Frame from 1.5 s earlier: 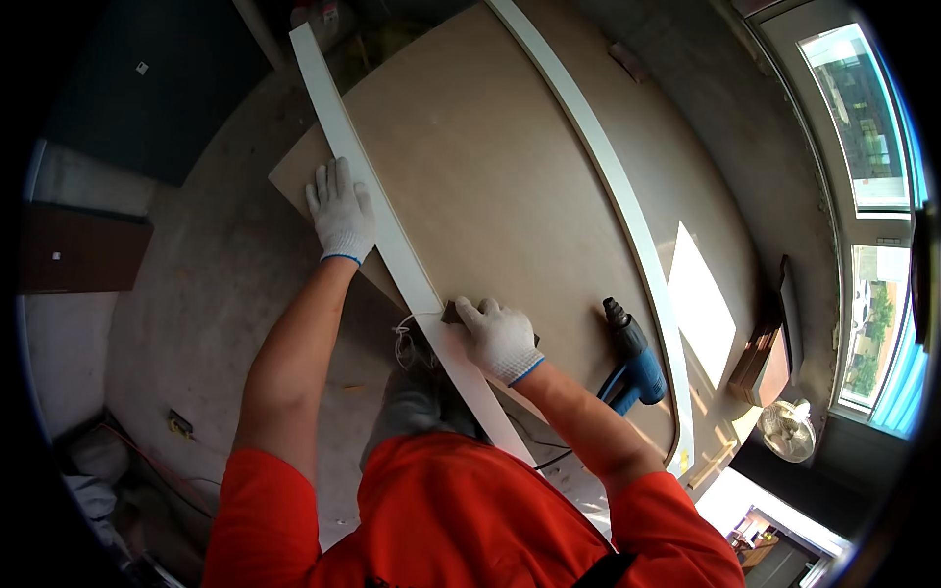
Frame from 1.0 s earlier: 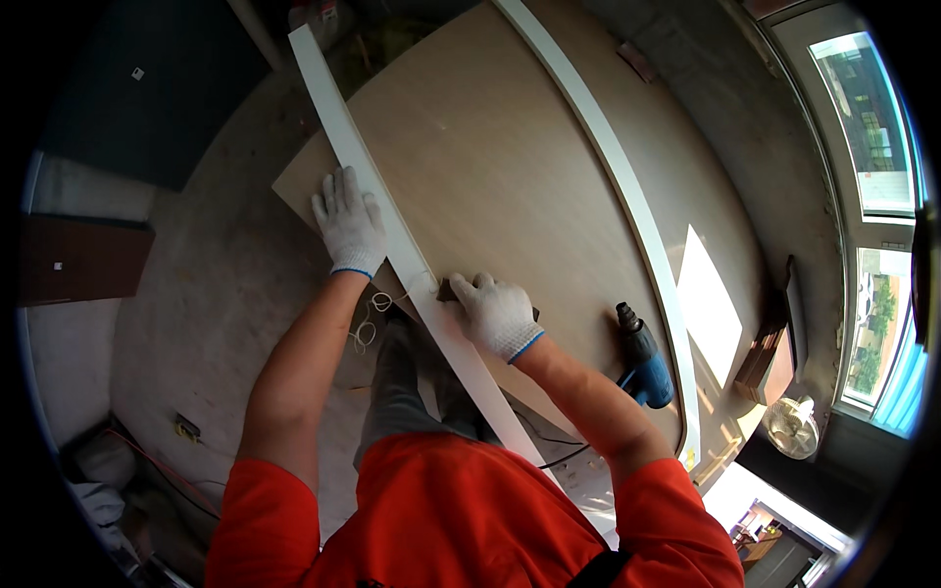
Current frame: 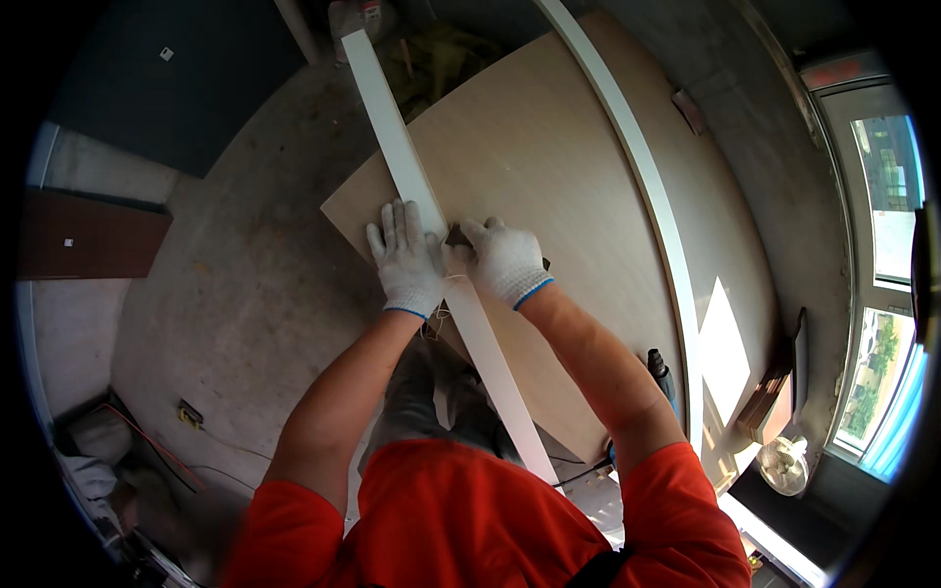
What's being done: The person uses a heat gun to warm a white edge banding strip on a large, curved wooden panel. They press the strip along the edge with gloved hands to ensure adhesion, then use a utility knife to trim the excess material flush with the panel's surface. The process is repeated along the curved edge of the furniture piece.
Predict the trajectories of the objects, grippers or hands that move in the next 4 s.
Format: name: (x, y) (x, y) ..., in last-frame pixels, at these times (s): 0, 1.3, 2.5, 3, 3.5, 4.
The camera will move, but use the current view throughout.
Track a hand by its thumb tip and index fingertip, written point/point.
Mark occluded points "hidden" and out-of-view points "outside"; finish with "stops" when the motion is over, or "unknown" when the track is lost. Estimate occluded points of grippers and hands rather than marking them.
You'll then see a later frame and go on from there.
blue heat gun: (662, 379) (653, 400) (625, 297) (580, 179) (491, 50) (501, 58)
flat slotted metal trimming blade: (457, 235) (558, 294) stops
white U-shaped edge-banded panel: (465, 309) (467, 321) (454, 283) (435, 232) (425, 215) (428, 226)
left hand: (431, 241)/(408, 203) (434, 256)/(441, 243) (394, 264)/(396, 230) (375, 108)/(379, 113) (382, 141)/(387, 145) (378, 139)/(383, 143)
right hand: (460, 250)/(473, 238) (639, 426)/(654, 443) (633, 342)/(652, 346) (591, 199)/(615, 196) (501, 58)/(527, 57) (526, 64)/(547, 62)

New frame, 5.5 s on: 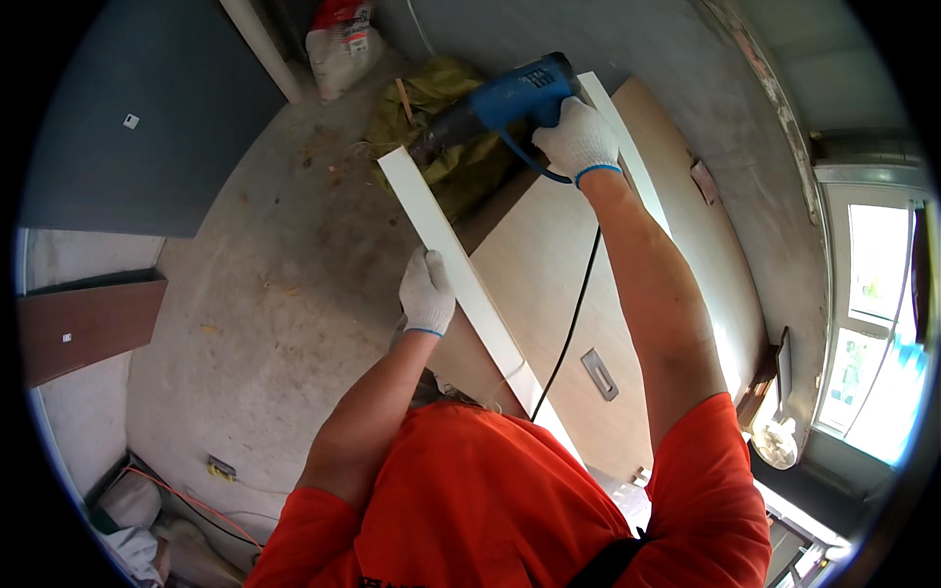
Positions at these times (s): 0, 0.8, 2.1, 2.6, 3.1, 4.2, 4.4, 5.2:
blue heat gun: (507, 101) (616, 313) (524, 125) (602, 278) (575, 226) (585, 246) (611, 305) (509, 112)
white U-shaped edge-banded panel: (485, 323) (491, 342) (486, 328) (490, 343) (488, 336) (491, 342) (490, 343) (488, 330)
right hand: (549, 133)/(563, 125) (644, 333)/(657, 321) (562, 158)/(580, 149) (635, 304)/(647, 292) (612, 259)/(625, 248) (620, 275)/(634, 263) (644, 324)/(653, 314) (547, 146)/(564, 139)

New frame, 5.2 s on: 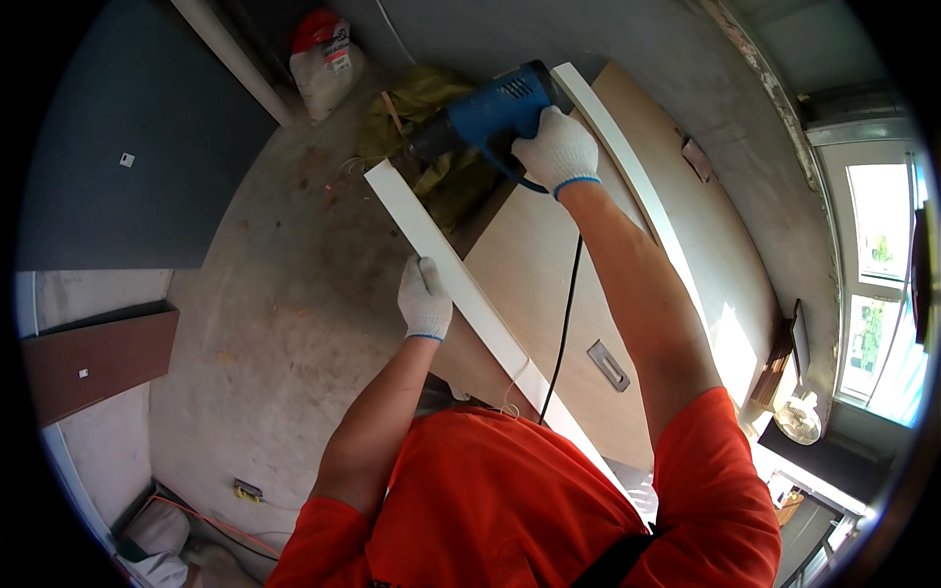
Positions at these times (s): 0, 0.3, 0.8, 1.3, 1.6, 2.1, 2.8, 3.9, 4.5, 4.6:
blue heat gun: (488, 113) (510, 128) (608, 296) (511, 130) (532, 144) (651, 319) (659, 318) stops
flat slotted metal trimming blade: (609, 366) (609, 366) (609, 366) (609, 366) (609, 366) (609, 366) (575, 360) (532, 352) (514, 326) (511, 322)
white U-shaped edge-banded panel: (493, 332) (492, 332) (495, 343) (490, 332) (494, 336) (499, 364) (496, 351) (499, 348) (492, 337) (490, 333)
left hand: (427, 259)/(425, 253) (424, 257)/(421, 251) (416, 253)/(416, 251) (424, 257)/(424, 251) (424, 257)/(422, 253) (400, 239)/(397, 236) (409, 239)/(403, 237) (395, 212)/(415, 234) (401, 218)/(419, 242) (401, 219)/(419, 242)
right hand: (529, 142)/(546, 134) (551, 161)/(568, 150) (642, 316)/(656, 302) (534, 166)/(561, 160) (543, 178)/(571, 182) (641, 356)/(647, 359) (568, 371)/(564, 350) (538, 365)/(531, 338) (525, 341)/(516, 313) (521, 336)/(513, 308)

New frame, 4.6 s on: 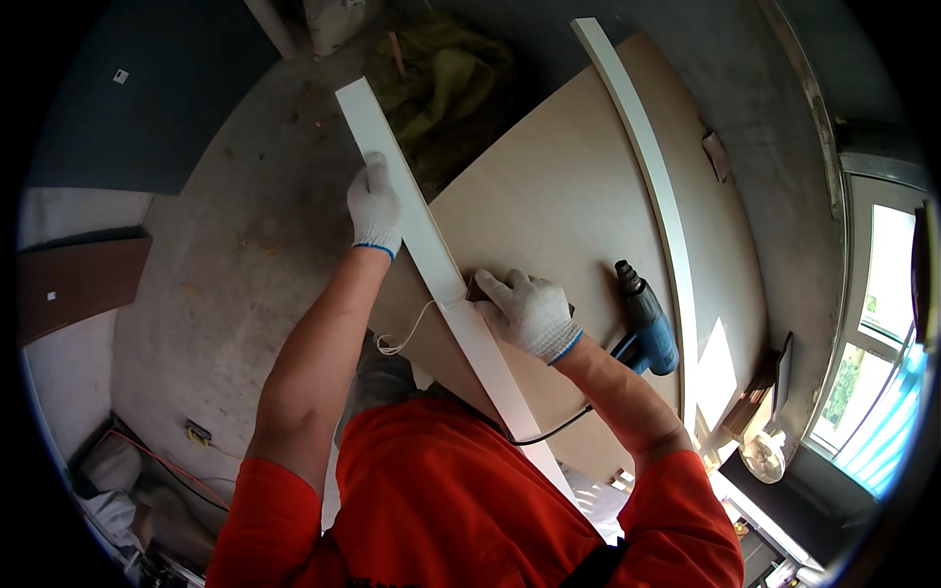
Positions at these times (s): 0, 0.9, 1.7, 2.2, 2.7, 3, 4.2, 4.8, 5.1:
flat slotted metal trimming blade: (475, 288) (429, 198) (405, 156) (373, 100) (347, 57) (351, 46) (567, 307) (598, 380) (643, 437)
white U-shaped edge-banded panel: (451, 298) (449, 286) (435, 259) (428, 245) (420, 222) (420, 222) (469, 335) (505, 395) (497, 391)
left hand: (372, 151)/(389, 181) (380, 161)/(399, 180) (346, 87)/(360, 99) (349, 90)/(365, 99) (351, 92)/(368, 102) (354, 93)/(370, 105) (431, 322)/(462, 282) (480, 387)/(508, 361) (463, 371)/(490, 344)
right hand: (487, 308)/(483, 273) (449, 230)/(446, 197) (432, 203)/(432, 171) (410, 152)/(410, 123) (393, 105)/(399, 95) (383, 87)/(389, 71) (529, 328)/(531, 333) (532, 351)/(547, 337) (624, 355)/(649, 360)

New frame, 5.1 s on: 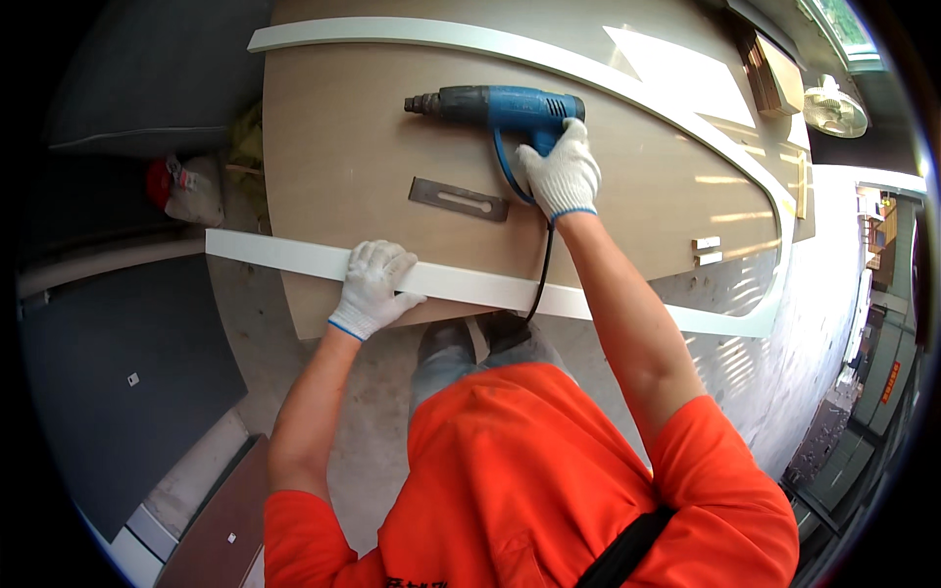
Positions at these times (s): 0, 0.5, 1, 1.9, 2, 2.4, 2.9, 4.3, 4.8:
blue heat gun: (512, 109) (544, 122) (523, 132) (484, 158) (482, 158) (445, 145) (463, 153) (496, 157) (493, 159)
white U-shaped edge-banded panel: (468, 287) (478, 282) (490, 291) (480, 287) stops
left hand: (425, 299)/(414, 261) (431, 290)/(405, 251) (433, 292)/(395, 246) (434, 294)/(397, 244) (434, 294)/(397, 244) (432, 293)/(397, 244) (433, 297)/(395, 241) (428, 290)/(390, 239) unknown
right hand: (534, 147)/(565, 126) (588, 175)/(602, 152) (570, 148)/(583, 131) (542, 147)/(552, 127) (542, 148)/(551, 127) (505, 137)/(514, 121) (523, 140)/(531, 126) (554, 148)/(559, 127) (553, 151)/(559, 133)

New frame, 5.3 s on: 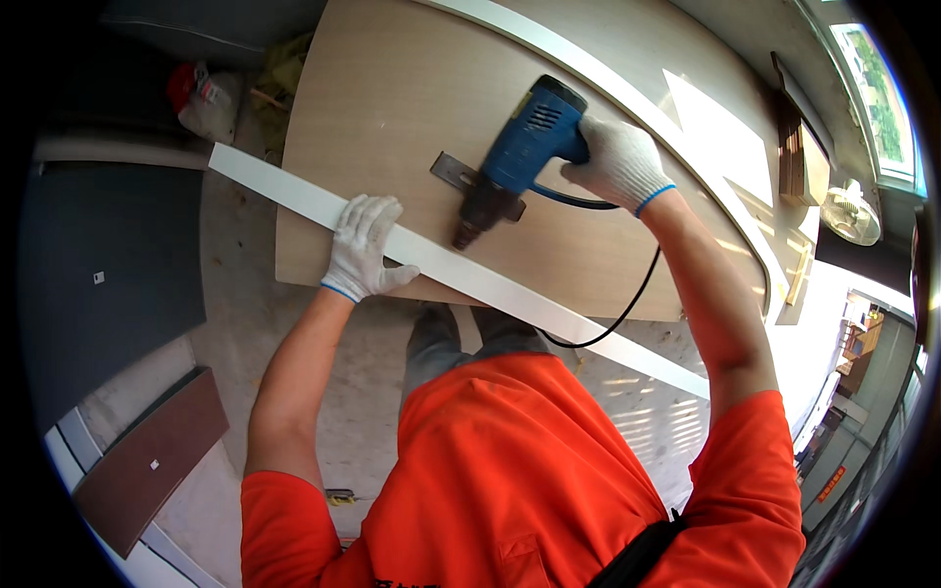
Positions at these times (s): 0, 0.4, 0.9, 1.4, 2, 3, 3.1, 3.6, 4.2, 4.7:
blue heat gun: (523, 150) (518, 146) (511, 145) (532, 157) (516, 141) (631, 202) stops
white U-shaped edge-banded panel: (470, 279) (471, 278) (469, 278) (471, 278) (470, 279) (460, 277) (457, 273) (430, 259) stops
left hand: (421, 267)/(397, 204) (421, 268)/(396, 204) (420, 267)/(397, 203) (420, 268)/(393, 202) (422, 269)/(393, 201) (405, 273)/(400, 223) (408, 272)/(409, 228) (416, 268)/(429, 237) (412, 260)/(415, 232) (416, 265)/(421, 234)
right hand: (577, 166)/(589, 152) (569, 166)/(580, 150) (561, 165)/(574, 151) (582, 174)/(594, 161) (563, 161)/(579, 148) (616, 251)/(640, 245) (524, 299)/(560, 261) (431, 277)/(446, 247) (442, 280)/(458, 261) (447, 282)/(462, 265)

